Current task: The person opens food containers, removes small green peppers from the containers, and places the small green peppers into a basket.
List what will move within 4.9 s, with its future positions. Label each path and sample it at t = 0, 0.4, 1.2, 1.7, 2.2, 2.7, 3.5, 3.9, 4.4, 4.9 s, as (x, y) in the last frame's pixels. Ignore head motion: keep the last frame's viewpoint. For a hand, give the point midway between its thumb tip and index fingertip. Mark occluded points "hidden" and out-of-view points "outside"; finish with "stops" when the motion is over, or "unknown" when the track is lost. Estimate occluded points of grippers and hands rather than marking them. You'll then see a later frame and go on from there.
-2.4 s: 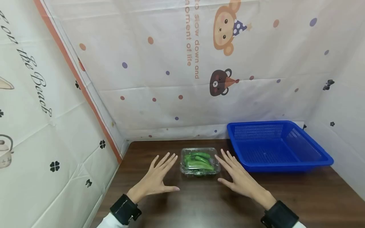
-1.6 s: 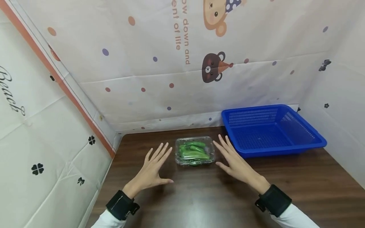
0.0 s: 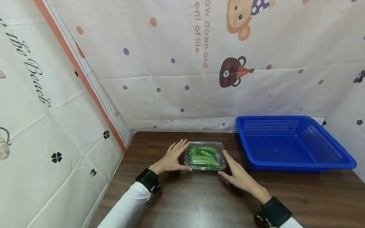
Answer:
left hand: (191, 157) (192, 159) (192, 163) (189, 168) (188, 168) (188, 167) (189, 164) (189, 160) (183, 152) (187, 159)

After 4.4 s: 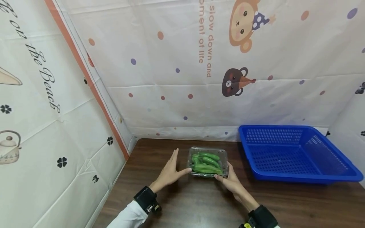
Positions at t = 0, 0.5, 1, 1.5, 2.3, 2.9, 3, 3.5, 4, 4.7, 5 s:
left hand: (185, 159) (189, 167) stops
right hand: (223, 170) (223, 169) (222, 164) (219, 154) (218, 173) (219, 170) (219, 169) (221, 168) (222, 167) (223, 152) (221, 142)

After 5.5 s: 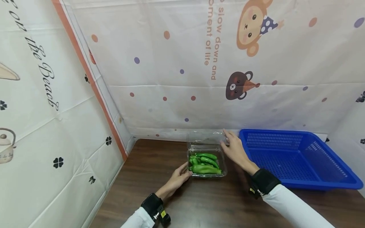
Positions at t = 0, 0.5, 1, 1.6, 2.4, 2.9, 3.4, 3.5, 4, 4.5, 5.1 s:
right hand: (224, 135) (228, 138) (238, 142) (236, 148) (225, 150) (217, 152) (215, 160) (214, 161) (209, 162) (209, 161) (210, 159)

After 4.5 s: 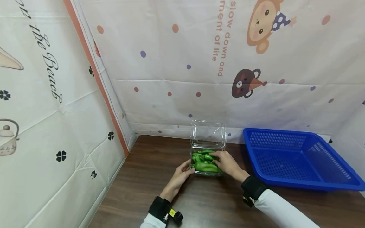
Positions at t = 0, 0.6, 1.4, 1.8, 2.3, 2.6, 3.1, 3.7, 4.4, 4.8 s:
bunch of small green peppers: (209, 157) (210, 156) (210, 153) (212, 150) (214, 145) (218, 139) (224, 129) (229, 122) (239, 116) (242, 114)
right hand: (213, 159) (214, 157) (215, 150) (216, 146) (219, 141) (223, 134) (230, 124) (235, 116) (246, 109) (249, 108)

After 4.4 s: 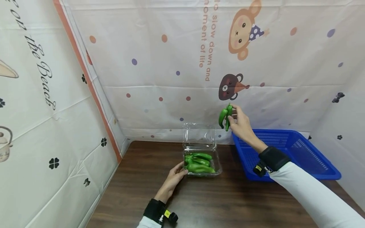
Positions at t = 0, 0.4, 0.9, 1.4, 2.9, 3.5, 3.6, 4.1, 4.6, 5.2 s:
bunch of small green peppers: (226, 117) (228, 115) (231, 112) (242, 108) (271, 112) (273, 119) (273, 119) (270, 124) (267, 133) (262, 144)
right hand: (231, 110) (235, 109) (238, 106) (250, 101) (281, 106) (283, 113) (282, 114) (279, 119) (274, 129) (270, 141)

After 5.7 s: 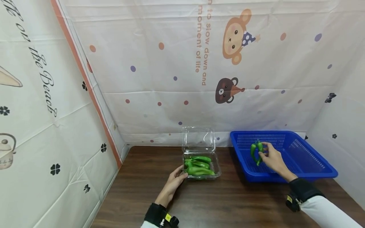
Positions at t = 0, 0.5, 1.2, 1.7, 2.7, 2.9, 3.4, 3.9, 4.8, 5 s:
bunch of small green peppers: (257, 152) (253, 159) (249, 160) (248, 164) stops
right hand: (264, 149) (260, 157) (254, 160) (252, 163) (252, 143) (251, 141) (250, 138) (243, 132) (230, 133) (229, 133)

